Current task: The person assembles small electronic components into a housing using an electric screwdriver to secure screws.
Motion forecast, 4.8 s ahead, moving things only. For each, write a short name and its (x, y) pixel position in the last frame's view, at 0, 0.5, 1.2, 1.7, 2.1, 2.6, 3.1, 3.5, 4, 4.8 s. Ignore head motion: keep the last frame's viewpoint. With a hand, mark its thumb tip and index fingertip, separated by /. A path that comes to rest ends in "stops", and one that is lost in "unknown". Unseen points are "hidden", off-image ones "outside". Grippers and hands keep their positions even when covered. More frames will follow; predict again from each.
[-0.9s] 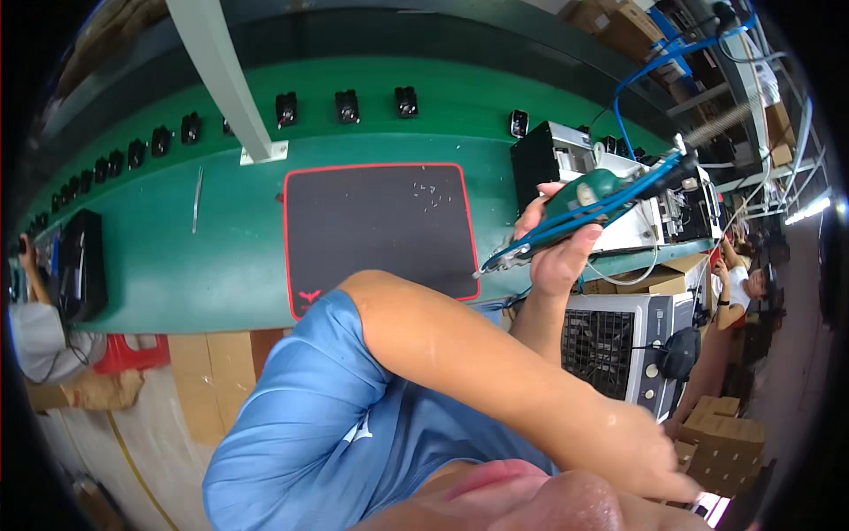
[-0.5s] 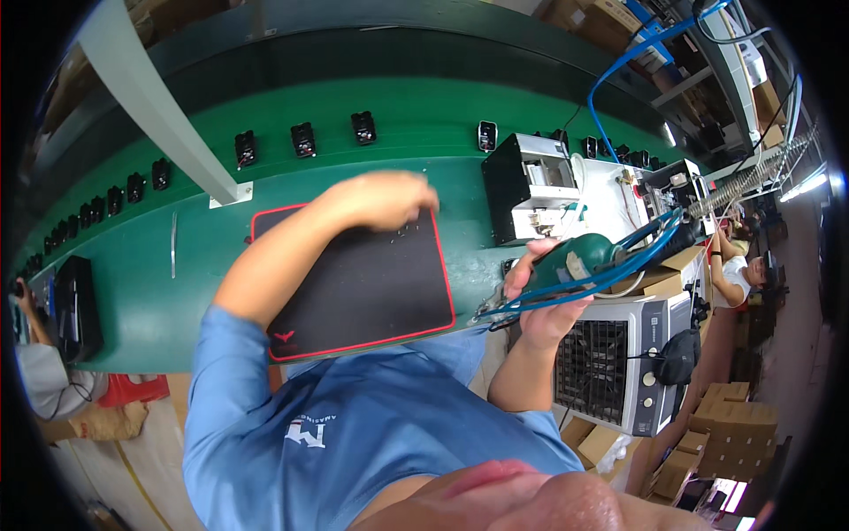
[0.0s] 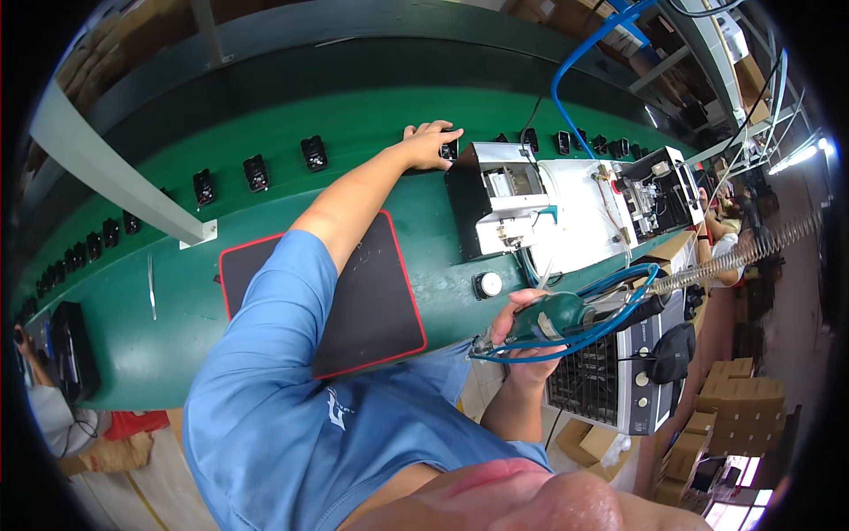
green electric screwdriver with blue hoses: (557, 320) (545, 320) (424, 271) (414, 268) (418, 268) (409, 258) (393, 249) (384, 259) (516, 260) (525, 307)
small black plastic housing: (448, 146) (399, 172) (332, 313) (333, 312) (332, 313) (333, 310) (337, 317) (338, 316) (337, 308) (335, 151)
left hand: (444, 167)/(462, 134) (414, 192)/(410, 150) (361, 330)/(365, 288) (365, 331)/(366, 287) (363, 330)/(364, 287) (363, 329)/(364, 285) (363, 334)/(361, 280) (364, 334)/(360, 281) (362, 331)/(359, 273) (344, 171)/(338, 127)
right hand: (567, 354)/(512, 290) (556, 358)/(501, 292) (499, 330)/(368, 222) (473, 325)/(360, 229) (477, 323)/(362, 232) (468, 321)/(362, 229) (470, 308)/(340, 219) (423, 321)/(339, 229) (670, 359)/(466, 155) (539, 349)/(476, 279)

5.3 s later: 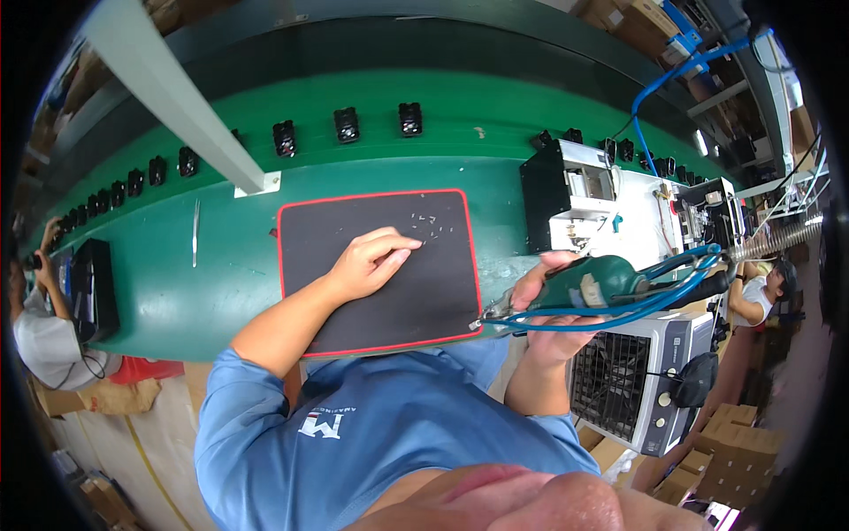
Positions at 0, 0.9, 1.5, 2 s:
green electric screwdriver with blue hoses: (594, 288) (578, 305) (595, 280) (614, 288)
left hand: (405, 255)/(416, 246) (441, 213)/(445, 221) (438, 211)/(444, 222) (418, 219)/(425, 233)
right hand: (606, 325)/(545, 248) (605, 337)/(555, 255) (624, 302)/(585, 221) (638, 317)/(582, 234)

